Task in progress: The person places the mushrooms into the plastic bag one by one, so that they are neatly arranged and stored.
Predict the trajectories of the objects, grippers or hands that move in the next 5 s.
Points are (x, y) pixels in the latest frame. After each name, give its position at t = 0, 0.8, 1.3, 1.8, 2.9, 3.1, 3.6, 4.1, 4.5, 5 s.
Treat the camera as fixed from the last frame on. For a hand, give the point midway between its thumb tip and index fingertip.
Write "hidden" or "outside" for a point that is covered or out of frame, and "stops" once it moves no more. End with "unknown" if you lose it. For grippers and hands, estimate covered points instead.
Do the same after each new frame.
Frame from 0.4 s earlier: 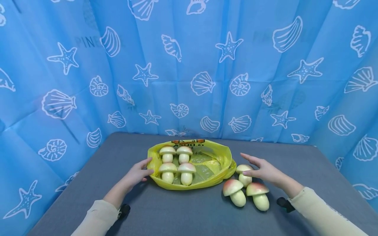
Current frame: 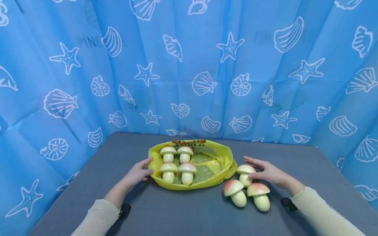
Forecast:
toy mushroom with pale pink-tinged cap: (246, 174) (246, 174) (248, 172) (250, 168) (244, 158) (241, 156) (233, 155) (223, 154) (216, 154) (209, 152)
right hand: (249, 166) (251, 169) (252, 167) (254, 163) (247, 152) (245, 150) (237, 148) (228, 147) (220, 149) (213, 147)

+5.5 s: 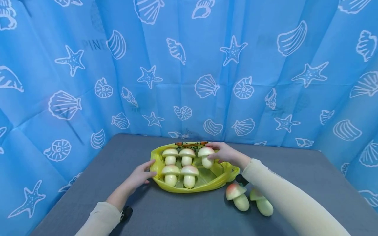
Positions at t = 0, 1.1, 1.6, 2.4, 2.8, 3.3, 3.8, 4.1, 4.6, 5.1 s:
right hand: (210, 152) (208, 153) (208, 152) (213, 153) (218, 152) (230, 157) (244, 171) (252, 179) (258, 185) (260, 187)

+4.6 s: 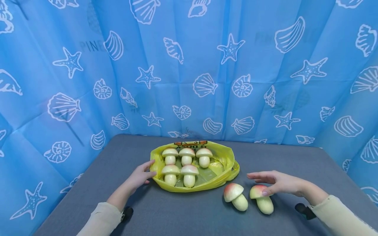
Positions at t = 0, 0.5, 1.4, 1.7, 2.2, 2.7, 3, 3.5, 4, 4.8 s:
toy mushroom with red and yellowish cap: (262, 198) (262, 198) (262, 198) (262, 197) (262, 193) (260, 189) (257, 185) (254, 179) (248, 174) (230, 165)
right hand: (257, 183) (260, 186) (261, 189) (261, 188) (261, 183) (260, 179) (258, 175) (255, 170) (250, 165) (235, 156)

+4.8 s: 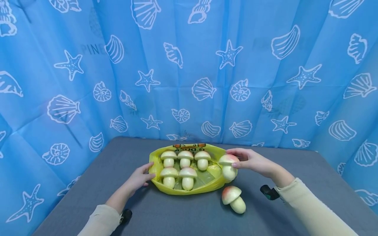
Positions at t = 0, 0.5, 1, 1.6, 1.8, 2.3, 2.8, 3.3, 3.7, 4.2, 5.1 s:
toy mushroom with red and yellowish cap: (229, 167) (217, 164) (207, 166) (207, 173) stops
right hand: (233, 158) (219, 157) (210, 160) (208, 168) (208, 170) (208, 171) (211, 169) (220, 163) (233, 171) (236, 185) (236, 191)

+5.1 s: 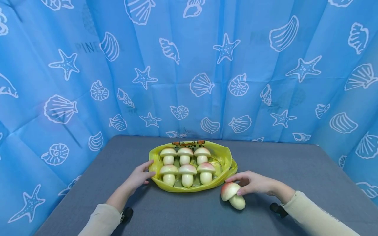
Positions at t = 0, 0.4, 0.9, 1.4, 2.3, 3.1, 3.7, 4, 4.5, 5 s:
toy mushroom with red and white cap: (233, 195) (232, 186) (227, 165) (221, 157) (220, 155) (217, 157) stops
right hand: (235, 187) (236, 177) (232, 158) (226, 150) (224, 149) (222, 151) (222, 151) (227, 149) (238, 151) (244, 156)

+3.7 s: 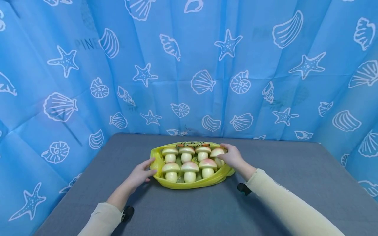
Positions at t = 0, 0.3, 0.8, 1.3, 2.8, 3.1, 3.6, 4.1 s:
right hand: (223, 150) (229, 147) (240, 150) (246, 155) (251, 154) (238, 153) (224, 154) unknown

